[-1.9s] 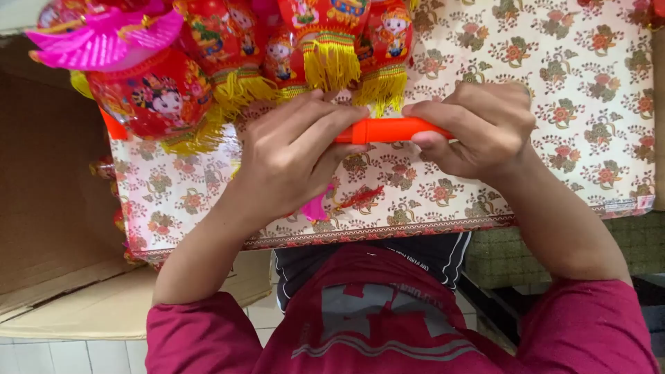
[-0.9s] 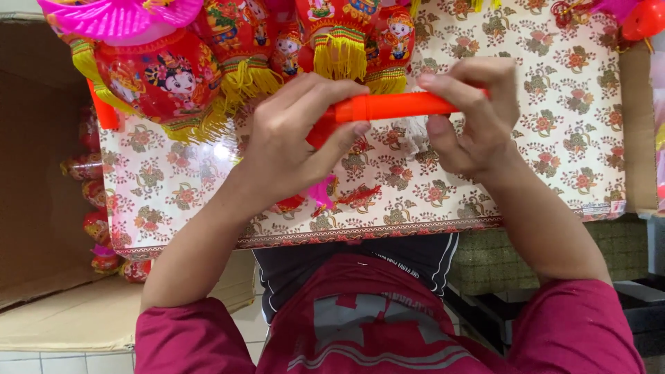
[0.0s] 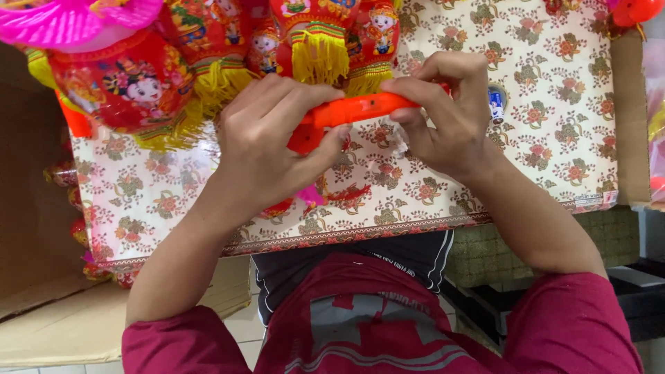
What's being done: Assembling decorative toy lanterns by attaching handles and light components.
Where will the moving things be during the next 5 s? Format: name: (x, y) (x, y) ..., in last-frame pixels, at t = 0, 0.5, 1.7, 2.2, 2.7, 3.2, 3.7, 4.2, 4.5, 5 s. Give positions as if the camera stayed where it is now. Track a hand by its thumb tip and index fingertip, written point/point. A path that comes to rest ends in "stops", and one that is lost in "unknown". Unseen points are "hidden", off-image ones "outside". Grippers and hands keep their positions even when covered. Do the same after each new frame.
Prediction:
orange handle tube: (387, 103) (398, 85) (362, 154) (364, 156) (364, 169) (369, 174) (371, 171) (371, 173) (356, 146) (349, 133)
orange handle cap: (326, 114) (305, 106) hidden hidden hidden hidden hidden (345, 129) (336, 137) (320, 150)
blue and white battery: (492, 104) (492, 104) (492, 104) (485, 95) (404, 191) hidden hidden hidden hidden hidden
blue and white battery: (499, 104) (499, 104) (499, 104) (499, 104) (499, 104) (499, 104) (502, 99) (408, 186) (372, 146) (349, 125)
left hand: (344, 118)/(338, 99) (326, 105)/(318, 99) (377, 162)/(384, 137) (381, 170)/(380, 142) (391, 174)/(377, 154) (391, 176)/(372, 160) (385, 171)/(374, 160) (391, 181)/(379, 160) (372, 157)/(363, 135) (363, 148)/(352, 122)
right hand: (394, 113)/(391, 82) (406, 80)/(420, 89) (467, 117)/(491, 95) (507, 102)/(519, 98) (408, 206)/(425, 200) (494, 124)/(478, 129) (499, 98)/(509, 87) (412, 187)/(417, 169) (425, 134)/(405, 90) (369, 162)/(367, 108)

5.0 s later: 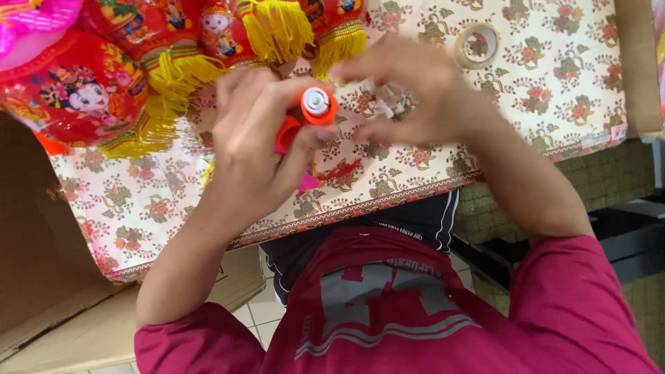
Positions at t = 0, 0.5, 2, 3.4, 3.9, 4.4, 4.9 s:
orange handle tube: (316, 110) (363, 84) (391, 83) (388, 65) (382, 63) (381, 73) (385, 89)
orange handle cap: (288, 133) (278, 94) (317, 96) (309, 95) (306, 91) (305, 93) (324, 101)
blue and white battery: (316, 101) (354, 64) hidden hidden hidden hidden hidden
left hand: (332, 124)/(318, 97) (283, 115)/(274, 73) (320, 101)/(325, 81) (316, 96)/(318, 72) (323, 97)/(312, 69) (316, 99)/(313, 72) (328, 108)/(329, 83)
right hand: (349, 137)/(336, 77) (364, 107)/(364, 104) (407, 91)/(424, 59) (407, 65)/(416, 30) (432, 54)/(404, 22) (430, 42)/(404, 69) (409, 58)/(399, 89)

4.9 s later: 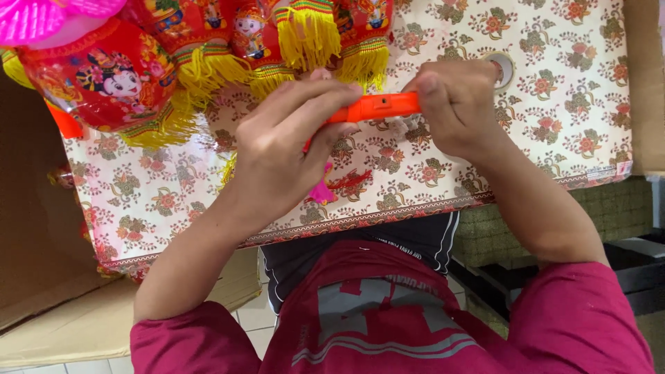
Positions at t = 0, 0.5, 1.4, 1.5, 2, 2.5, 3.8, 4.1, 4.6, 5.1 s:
orange handle tube: (405, 104) (396, 121) (444, 61) (460, 47) (462, 52) (457, 61) (455, 58) (426, 85) (406, 106) (400, 127)
orange handle cap: (348, 110) (364, 122) (446, 13) (468, 8) (471, 14) (466, 18) (460, 14) (409, 49) (378, 97) (352, 128)
red toy lantern with pink roof: (315, 191) (315, 191) (328, 135) (346, 124) (348, 116) (343, 114) (307, 143) (284, 152) (295, 159) (305, 201)
left hand: (351, 117)/(355, 93) (357, 125)/(365, 110) (331, 164)/(259, 7) (328, 145)/(282, 13) (326, 146)/(273, 9) (330, 149)/(269, 1) (329, 174)/(272, 19) (299, 182)/(306, 76) (303, 170)/(306, 87) (362, 140)/(351, 116)
right hand: (430, 77)/(415, 106) (388, 124)/(374, 128) (452, 74)/(423, 64) (470, 60)/(432, 45) (471, 56)/(441, 49) (476, 55)/(431, 56) (476, 47)/(434, 80) (435, 77)/(403, 94) (407, 107)/(388, 124) (394, 130)/(367, 123)

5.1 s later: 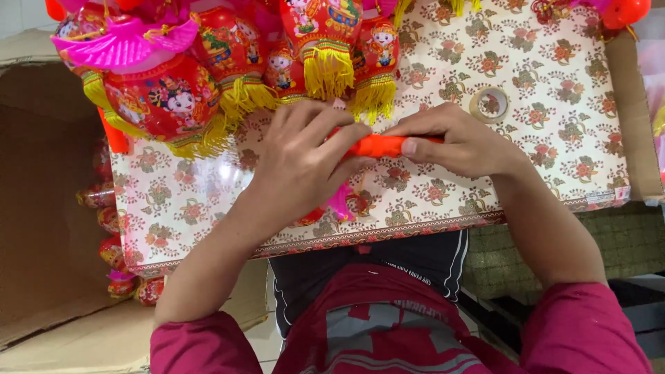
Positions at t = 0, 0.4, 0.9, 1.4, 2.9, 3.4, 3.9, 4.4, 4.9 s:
orange handle tube: (405, 145) (406, 147) (406, 135) (405, 135) (395, 136) (514, 95) (519, 103) (522, 100) (528, 106)
orange handle cap: (364, 145) (364, 145) (363, 137) (358, 133) (343, 127) (338, 146) stops
blue and white battery: hidden hidden hidden hidden (381, 135) (422, 122) (456, 112) (486, 103) (485, 107)
left hand: (372, 156)/(363, 134) (382, 154)/(357, 135) (382, 148)/(358, 126) (373, 136)/(360, 118) (359, 126)/(345, 118) (365, 146)/(352, 128) (361, 146)/(344, 137) (361, 151)/(346, 139) (360, 151)/(350, 134)
right hand: (400, 148)/(376, 144) (387, 155)/(367, 138) (388, 150)/(379, 120) (387, 150)/(386, 120) (379, 149)/(376, 129) (521, 73)/(503, 99) (499, 94)/(510, 91) (488, 109)/(511, 92) (497, 105)/(504, 100)

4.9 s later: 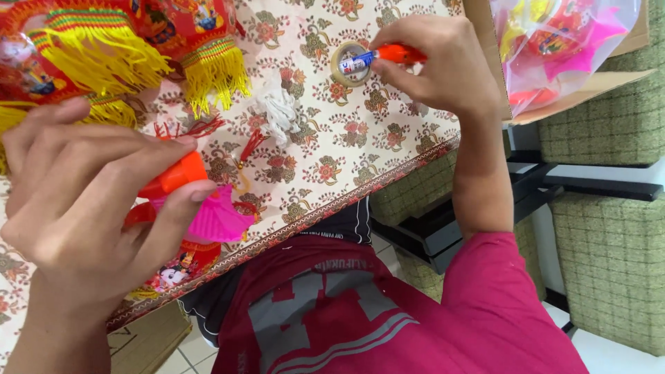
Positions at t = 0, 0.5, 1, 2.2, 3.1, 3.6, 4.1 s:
orange handle tube: (401, 54) (378, 53) (304, 119) (218, 137) (255, 134) (244, 119) (249, 122)
orange handle cap: (179, 175) (182, 173) (188, 161) (183, 151) (169, 146) (140, 144) (144, 153)
blue and white battery: (359, 63) (355, 47) stops
left hand: (213, 170)/(190, 148) (221, 169)/(189, 146) (219, 174)/(193, 136) (202, 155)/(177, 128) (189, 149)/(161, 127) (174, 150)/(128, 118) (181, 159)/(135, 127)
right hand: (370, 57)/(376, 49) (339, 69)/(361, 49) (295, 121)/(272, 89) (213, 146)/(216, 110) (221, 177)/(218, 116) (224, 146)/(234, 83) (285, 107)/(269, 55)

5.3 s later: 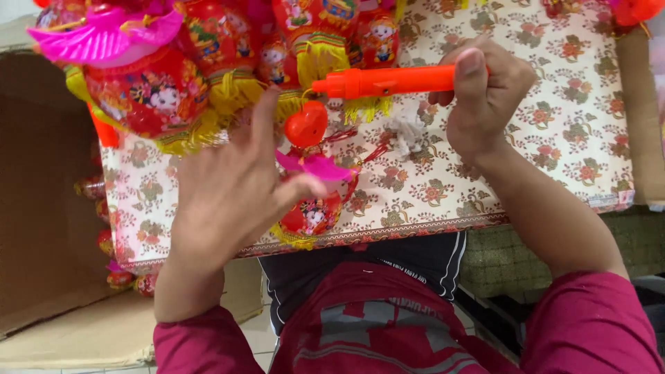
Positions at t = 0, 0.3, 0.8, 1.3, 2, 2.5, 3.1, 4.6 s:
orange handle tube: (421, 79) (441, 64) (504, 10) (384, 91) (337, 70) (362, 85) (316, 26) hidden
orange handle cap: (341, 84) (364, 73) outside (386, 5) (320, 24) (338, 2) outside hidden
red toy lantern with pink roof: (312, 199) (314, 193) (322, 127) (308, 112) (309, 136) (320, 123) (315, 114) (339, 123)
crumpled white cloth: (408, 134) (408, 134) hidden hidden hidden hidden (342, 171) (362, 181)
left hand: (331, 190)/(268, 91) (332, 223)/(302, 91) (295, 155)/(227, 4) (244, 88)/(279, 88) (267, 154)/(337, 71) (274, 121)/(317, 82) (293, 132)/(297, 96) (329, 178)/(334, 137)
right hand: (476, 53)/(437, 79) (508, 28)/(464, 59) (538, 14)/outside (389, 118)/(405, 83) (377, 121)/(370, 101) (399, 154)/(394, 139) (315, 221)/(342, 152) (353, 184)/(352, 140)

